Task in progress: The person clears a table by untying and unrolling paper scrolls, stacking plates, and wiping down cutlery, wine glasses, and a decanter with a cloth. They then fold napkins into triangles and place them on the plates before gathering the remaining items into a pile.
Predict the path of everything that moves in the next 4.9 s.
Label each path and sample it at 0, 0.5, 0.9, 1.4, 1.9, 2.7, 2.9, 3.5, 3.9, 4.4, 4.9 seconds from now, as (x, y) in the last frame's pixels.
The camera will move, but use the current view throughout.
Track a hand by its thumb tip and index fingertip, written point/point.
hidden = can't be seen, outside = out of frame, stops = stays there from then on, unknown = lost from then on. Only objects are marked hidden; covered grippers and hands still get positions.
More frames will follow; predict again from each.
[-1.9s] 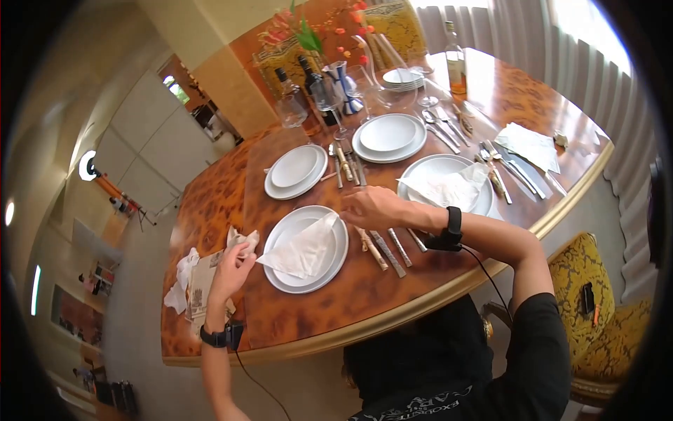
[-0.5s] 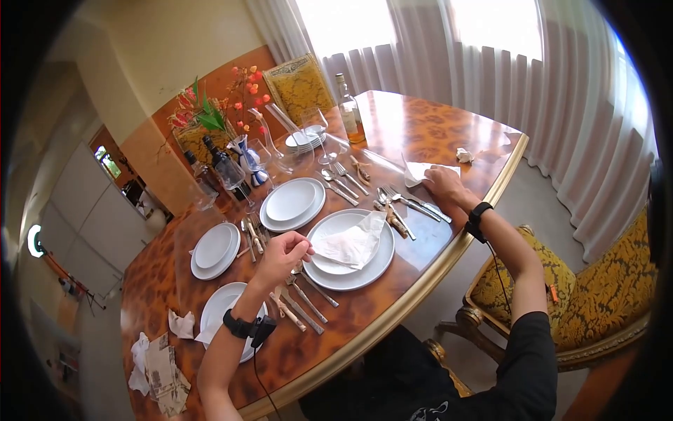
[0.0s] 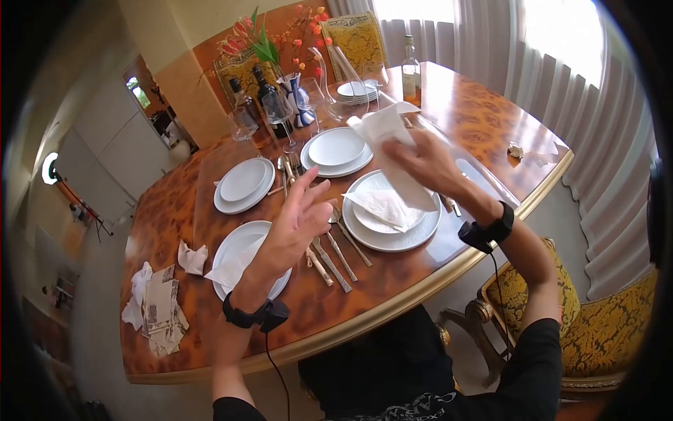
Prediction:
white paper napkin: (391, 142) (271, 201) (289, 231) (306, 243) (304, 257) (290, 246) (294, 241) (305, 230) (320, 184) (333, 136) (340, 136)
white paper napkin: (400, 163) (277, 252) (356, 302) stops
left hand: (327, 204)/(316, 173) (239, 229)/(261, 218) (308, 253)/(310, 240) (284, 215)/(311, 220) (268, 236)/(295, 238) (269, 257)/(268, 235) (268, 251)/(264, 229) (268, 232)/(270, 220) (276, 193)/(279, 189) (296, 131)/(301, 142) (285, 160)/(284, 167)
right hand: (386, 148)/(389, 152) (299, 213)/(296, 224) (338, 181)/(331, 188) (336, 207)/(326, 207) (352, 208)/(339, 207) (373, 223)/(359, 191) (376, 223)/(364, 197) (386, 218)/(374, 189) (394, 170)/(390, 166) (361, 117)/(363, 123) (372, 123)/(377, 119)

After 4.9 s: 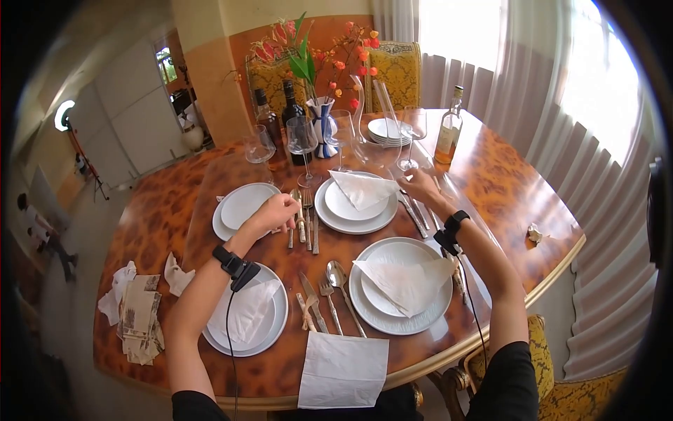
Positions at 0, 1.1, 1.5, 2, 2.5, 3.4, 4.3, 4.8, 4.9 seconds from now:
white paper napkin: (364, 189) (358, 190) (355, 196) (370, 223) (356, 201) (326, 215) stops
white paper napkin: (343, 370) (343, 370) (343, 370) (343, 370) (343, 370) (342, 368) (311, 312) (293, 247) (286, 248)
left hand: (299, 205)/(296, 210) (332, 214)/(326, 213) (342, 193)/(338, 181) (353, 211)/(350, 213) (328, 185)/(325, 183) (308, 307)/(307, 301) (231, 245)/(294, 270) (249, 274)/(260, 261) (242, 270)/(251, 254)
right hand: (401, 179)/(407, 174) (377, 184)/(371, 170) (372, 193)/(370, 187) (392, 203)/(383, 187) (375, 183)/(377, 179) (359, 362)/(351, 341) (304, 296)/(316, 283) (315, 215)/(318, 215) (317, 235)/(324, 236)

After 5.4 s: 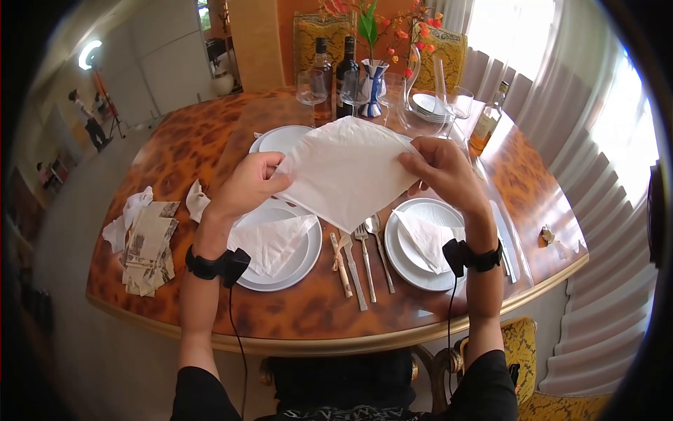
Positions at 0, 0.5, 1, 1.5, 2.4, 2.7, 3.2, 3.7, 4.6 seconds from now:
white paper napkin: (347, 172) (343, 167) (340, 191) (304, 223) (307, 201) (306, 208) (286, 146) stops
left hand: (293, 180)/(295, 178) (259, 160)/(265, 146) (245, 171)/(250, 170) (261, 185)/(264, 169) (262, 181)/(268, 156) (280, 204)/(288, 184) (259, 135)/(263, 130) (249, 146)/(247, 136) (271, 162)/(269, 164)
right hand: (402, 157)/(400, 162) (437, 150)/(426, 151) (449, 159)/(420, 166) (401, 184)/(383, 150) (313, 195)/(311, 184) (311, 198)/(302, 186) (303, 132)/(302, 130) (326, 137)/(327, 131) (507, 235)/(504, 231)

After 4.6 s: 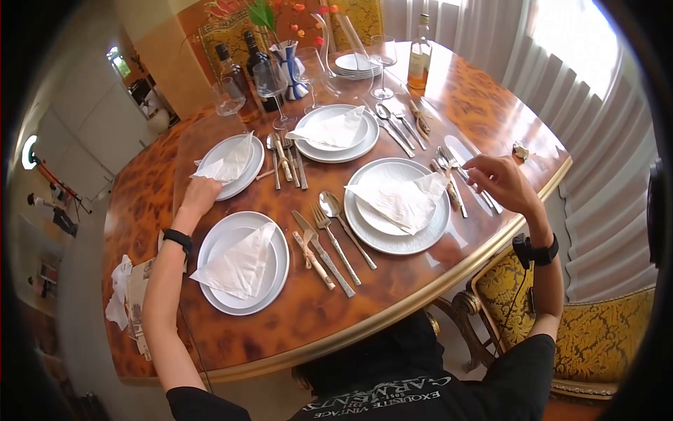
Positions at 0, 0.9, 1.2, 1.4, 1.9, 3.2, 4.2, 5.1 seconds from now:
left hand: (214, 186)/(214, 188) (168, 245)/(173, 227) (173, 253)/(178, 244) (210, 249)/(216, 244) (169, 253)/(191, 269) (184, 254)/(189, 234) (400, 339)/(426, 242) (198, 241)/(205, 237)
right hand: (471, 173)/(467, 170) (491, 189)/(487, 188) (468, 188)/(464, 188) (453, 177)/(450, 179) (435, 156)/(435, 161) (254, 195)/(265, 195) (432, 278)/(394, 285) (460, 112)/(453, 112)

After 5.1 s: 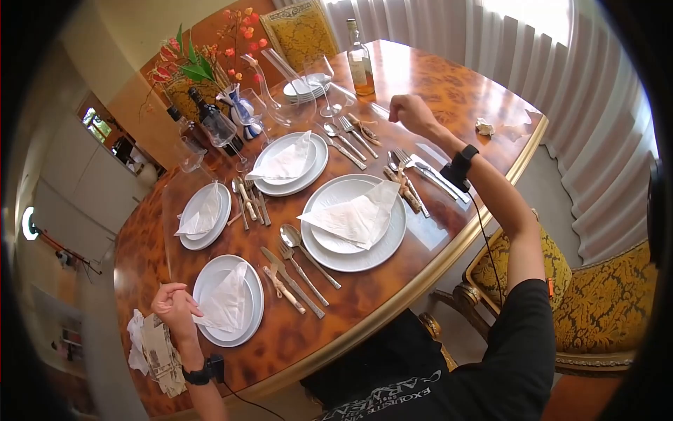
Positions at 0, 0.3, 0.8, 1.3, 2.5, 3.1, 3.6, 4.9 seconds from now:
left hand: (179, 290)/(184, 286) (166, 288)/(172, 285) (165, 298)/(170, 315) (180, 301)/(178, 321) (189, 290)/(197, 296) (181, 296)/(190, 302) (184, 299)/(192, 304) (189, 296)/(196, 304)
right hand: (398, 111)/(392, 113) (439, 89)/(443, 92) (441, 109)/(446, 115) (345, 140)/(343, 141) (293, 178)/(291, 196) (292, 182)/(290, 197) (290, 183)/(289, 198) (289, 188)/(289, 201)

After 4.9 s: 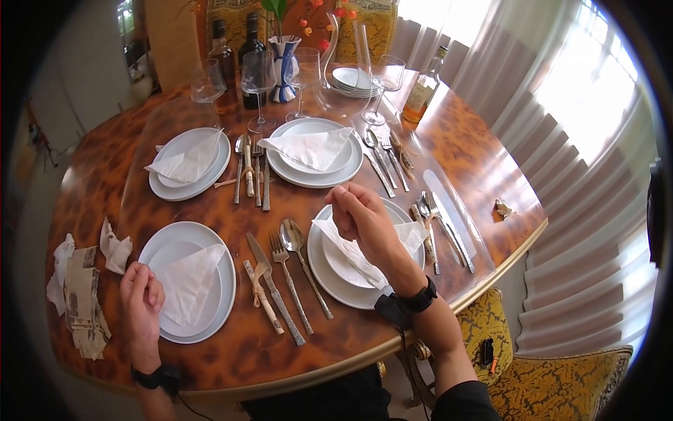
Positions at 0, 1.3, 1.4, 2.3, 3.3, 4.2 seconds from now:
crumpled beige cloth: (115, 247) (115, 247) (115, 247) (115, 247) (90, 237) (93, 249)
left hand: (142, 265)/(147, 279) (143, 269)/(148, 281) (144, 269)/(149, 280) (113, 258)/(125, 268) (74, 235)/(80, 234) (97, 240)/(78, 221)
right hand: (339, 189)/(329, 203) (337, 189)/(327, 206) (337, 189)/(327, 204) (330, 195)/(329, 205) (331, 201)/(325, 216) (322, 203)/(320, 218)

